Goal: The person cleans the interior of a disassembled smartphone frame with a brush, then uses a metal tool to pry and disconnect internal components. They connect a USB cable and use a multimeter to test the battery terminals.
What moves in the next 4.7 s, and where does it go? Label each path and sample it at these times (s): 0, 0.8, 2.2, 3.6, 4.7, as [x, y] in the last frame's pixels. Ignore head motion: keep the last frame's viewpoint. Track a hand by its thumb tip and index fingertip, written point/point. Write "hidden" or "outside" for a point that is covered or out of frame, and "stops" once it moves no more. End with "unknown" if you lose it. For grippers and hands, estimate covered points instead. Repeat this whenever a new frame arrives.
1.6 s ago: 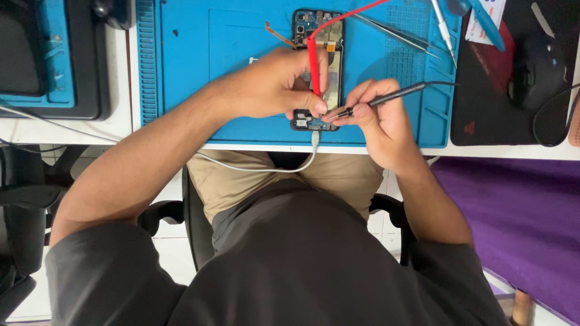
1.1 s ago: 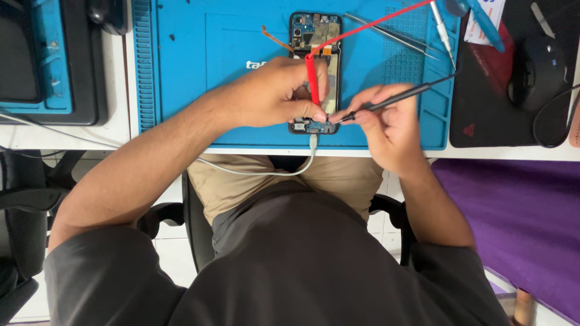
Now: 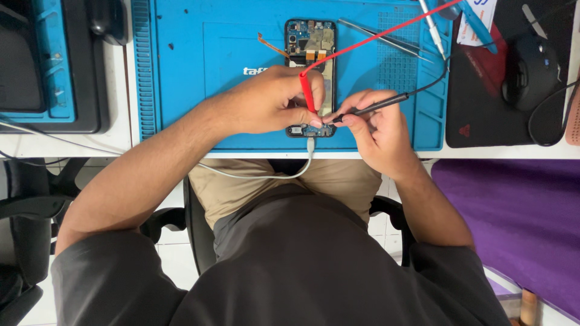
red multimeter probe: [307, 93] [306, 95] [278, 98] [298, 93] [284, 14]
black multimeter probe: [372, 108] [368, 108] [335, 109] [355, 107] [376, 89]
left hand: [319, 127]/[310, 110] [318, 127]/[309, 110] [293, 127]/[288, 116] [310, 125]/[303, 109] [295, 60]/[295, 39]
right hand: [347, 118]/[361, 103] [344, 118]/[358, 104] [313, 123]/[323, 111] [330, 119]/[341, 106] [357, 99]/[350, 85]

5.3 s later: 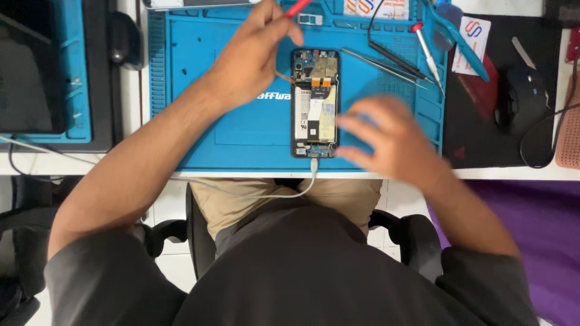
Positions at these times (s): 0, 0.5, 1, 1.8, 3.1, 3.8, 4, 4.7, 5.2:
red multimeter probe: [295, 9] [295, 21] [297, 22] [301, 15] [290, 21] [290, 22] [289, 22] [287, 14] [278, 12]
white USB cable: [245, 195] [245, 195] [245, 195] [245, 197] [50, 152] [50, 152] [50, 152] [209, 174] [45, 143]
left hand: [278, 48]/[299, 40] [305, 98]/[299, 46] [299, 119]/[300, 44] [299, 121]/[300, 42] [298, 118]/[298, 43] [299, 118]/[298, 43] [297, 118]/[297, 42] [302, 76]/[293, 35] [276, 30]/[280, 29]
right hand: [340, 153]/[341, 123] [327, 164]/[328, 151] [329, 175]/[308, 166] [320, 172]/[303, 159] [328, 161]/[323, 150] [328, 161]/[321, 149] [325, 162]/[319, 150] [245, 199]/[236, 183] [249, 195]/[249, 190]

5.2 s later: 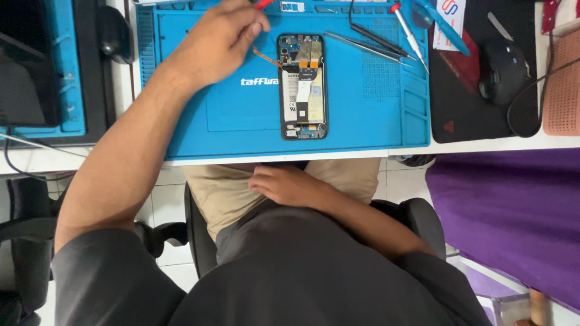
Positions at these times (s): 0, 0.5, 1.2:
white USB cable: [41, 146] [243, 161] [231, 182]
left hand: [262, 22]/[265, 22] [252, 33]/[273, 21] [285, 48]/[294, 30]
right hand: [247, 190]/[246, 185] [329, 169]/[331, 159] [307, 163]/[314, 158]

